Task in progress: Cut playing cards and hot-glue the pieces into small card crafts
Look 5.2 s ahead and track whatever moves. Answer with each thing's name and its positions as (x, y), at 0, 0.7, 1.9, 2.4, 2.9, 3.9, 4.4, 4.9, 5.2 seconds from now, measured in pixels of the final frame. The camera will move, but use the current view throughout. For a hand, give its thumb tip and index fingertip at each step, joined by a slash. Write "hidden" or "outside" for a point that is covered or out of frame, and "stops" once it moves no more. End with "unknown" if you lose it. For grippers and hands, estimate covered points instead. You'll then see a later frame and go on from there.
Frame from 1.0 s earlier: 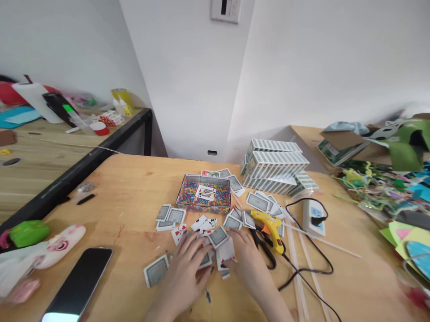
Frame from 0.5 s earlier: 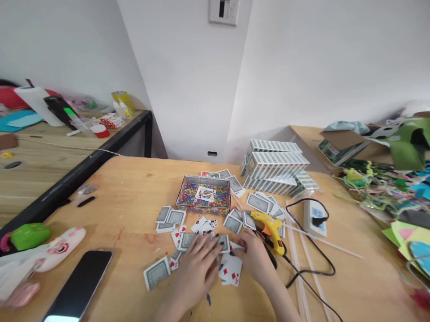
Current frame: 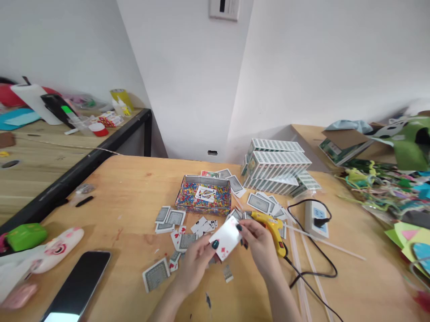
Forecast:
four of diamonds playing card: (225, 238) (214, 224) (207, 222) (206, 223) (206, 228) (211, 234) stops
left hand: (217, 245)/(224, 240) (215, 236)/(217, 216) (211, 227)/(210, 212) (212, 230)/(209, 216) (211, 230)/(210, 223) (211, 227)/(212, 227) (211, 227)/(211, 229) (213, 229)/(212, 227) (214, 229)/(213, 226)
right hand: (239, 227)/(237, 227) (219, 227)/(224, 218) (250, 230)/(244, 226) (213, 249)/(219, 225) (213, 236)/(215, 230) (217, 233)/(217, 232) (217, 232)/(216, 233) (219, 232)/(217, 233) (220, 230)/(218, 231)

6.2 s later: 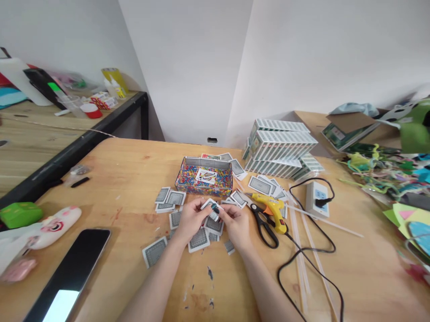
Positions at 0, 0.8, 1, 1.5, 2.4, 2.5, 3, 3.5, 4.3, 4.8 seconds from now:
left hand: (214, 206)/(212, 207) (215, 209)/(211, 210) (214, 209)/(210, 211) (213, 208)/(211, 209) (215, 210)/(213, 209) (215, 210)/(214, 209) (216, 210)/(214, 210) (217, 211)/(213, 211) (215, 207)/(210, 213) (214, 206)/(207, 214)
right hand: (218, 210)/(216, 210) (217, 210)/(217, 212) (217, 212)/(218, 213) (215, 215)/(217, 217) (213, 217)/(218, 220) stops

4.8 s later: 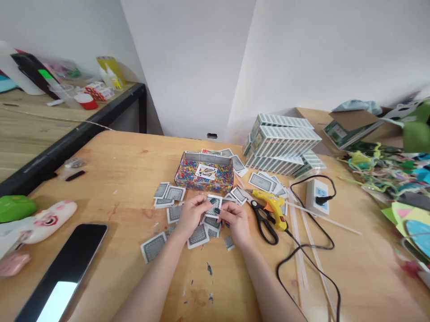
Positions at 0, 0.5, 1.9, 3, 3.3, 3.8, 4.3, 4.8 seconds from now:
left hand: (214, 202)/(206, 210) (211, 198)/(208, 209) (206, 197)/(202, 210) (213, 204)/(207, 216) (215, 204)/(210, 217) (213, 201)/(208, 214) stops
right hand: (219, 212)/(220, 216) (219, 212)/(221, 216) (216, 213)/(219, 218) (222, 209)/(224, 213) (223, 209)/(225, 212) (221, 208)/(224, 214) (211, 214)/(213, 219) (218, 206)/(216, 206)

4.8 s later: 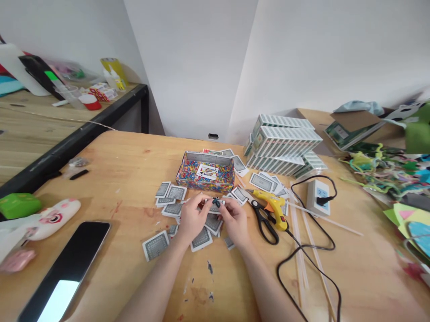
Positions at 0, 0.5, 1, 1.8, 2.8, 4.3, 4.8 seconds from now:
left hand: (211, 201)/(212, 203) (214, 204)/(214, 206) (213, 204)/(212, 207) (216, 208)/(222, 203) (210, 213)/(220, 203) (211, 210)/(219, 202) (206, 208)/(217, 199)
right hand: (219, 206)/(218, 205) (219, 209)/(219, 221) (220, 216)/(212, 218) (225, 205)/(219, 206) (223, 205)/(219, 209) (225, 204)/(220, 206) (224, 203)/(221, 206)

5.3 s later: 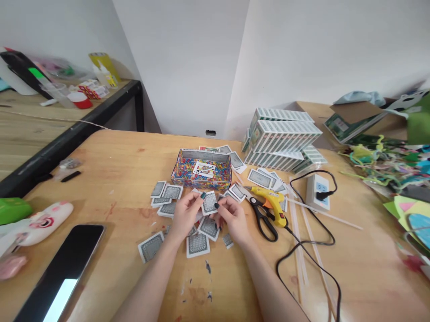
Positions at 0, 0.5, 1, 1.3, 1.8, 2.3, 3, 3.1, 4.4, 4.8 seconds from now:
four of diamonds playing card: (209, 203) (213, 212) (213, 208) (209, 206) (209, 199) (213, 199) (215, 200) (215, 201) (218, 199) (221, 200)
left hand: (205, 198)/(205, 202) (209, 203)/(208, 211) (207, 202)/(206, 212) (204, 198)/(202, 208) (212, 207)/(211, 211) (212, 212)/(219, 209) (208, 205)/(211, 209) (208, 205)/(210, 209) (210, 204)/(211, 205) (211, 210)/(217, 213)
right hand: (216, 204)/(219, 209) (218, 202)/(220, 213) (221, 202)/(218, 208) (216, 206)/(217, 214) (217, 204)/(216, 209) (220, 201)/(217, 208) (215, 209)/(214, 219) (215, 209)/(214, 219) (217, 204)/(217, 209) (223, 201)/(223, 207)

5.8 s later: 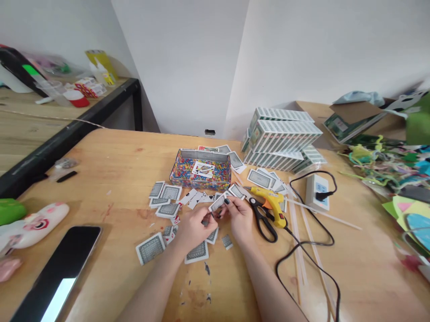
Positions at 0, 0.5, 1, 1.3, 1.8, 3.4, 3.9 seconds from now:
four of diamonds playing card: (219, 202) (215, 202) (216, 200) (217, 201) (218, 204) (214, 207) (206, 206)
yellow hot glue gun: (271, 202) (271, 202) (271, 202) (271, 202) (271, 202) (276, 192) (274, 191)
left hand: (208, 218)/(211, 220) (204, 206)/(207, 203) (209, 209)/(216, 204) (215, 212)/(219, 201) (206, 202)/(210, 198) (211, 206)/(206, 205) (205, 202)/(202, 202)
right hand: (225, 200)/(222, 203) (227, 200)/(221, 202) (215, 206)/(219, 195) (218, 205)/(219, 193) (225, 205)/(219, 198) (269, 206)/(277, 206) (262, 226)/(266, 223)

